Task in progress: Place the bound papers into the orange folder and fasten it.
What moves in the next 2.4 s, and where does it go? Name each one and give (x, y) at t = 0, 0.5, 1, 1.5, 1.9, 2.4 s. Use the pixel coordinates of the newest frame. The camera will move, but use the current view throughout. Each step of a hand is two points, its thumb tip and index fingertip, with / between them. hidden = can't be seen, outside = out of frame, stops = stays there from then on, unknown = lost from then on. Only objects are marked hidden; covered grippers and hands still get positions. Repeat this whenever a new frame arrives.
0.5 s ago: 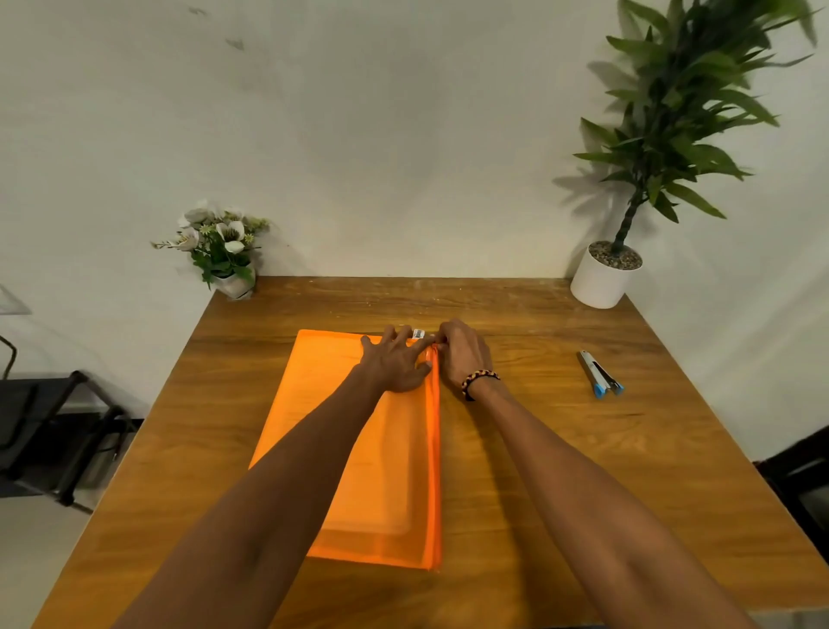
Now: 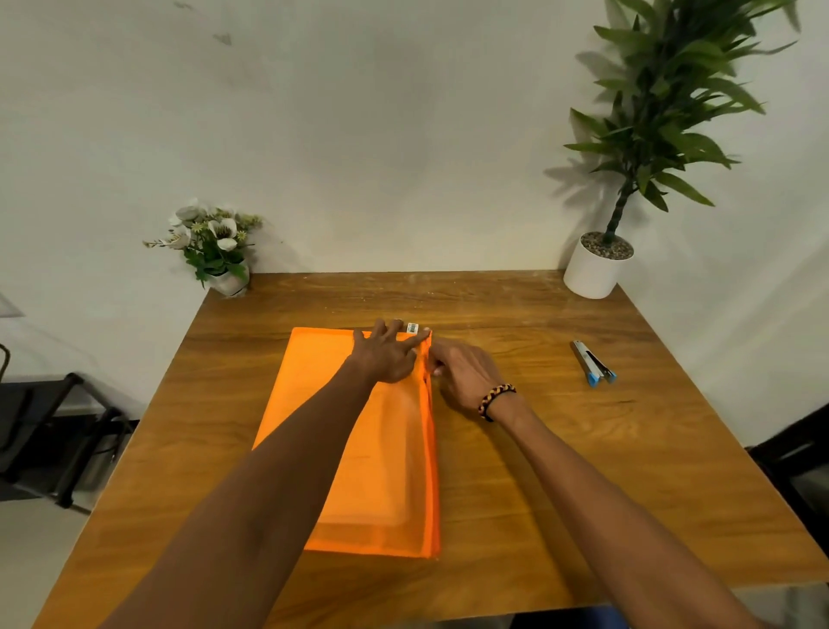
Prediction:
orange zip folder with papers: (351, 433) (364, 423) (363, 423) (359, 426) (353, 417) (310, 373)
left hand: (416, 349)/(424, 327) (420, 369)/(430, 347) (421, 383)/(432, 355) (420, 382)/(428, 354) (420, 391)/(416, 365) (393, 410)/(394, 366)
right hand: (450, 374)/(439, 371) (447, 382)/(446, 380) (473, 430)/(467, 432) (474, 486)/(470, 497) (461, 478)/(454, 481) (411, 436)/(399, 441)

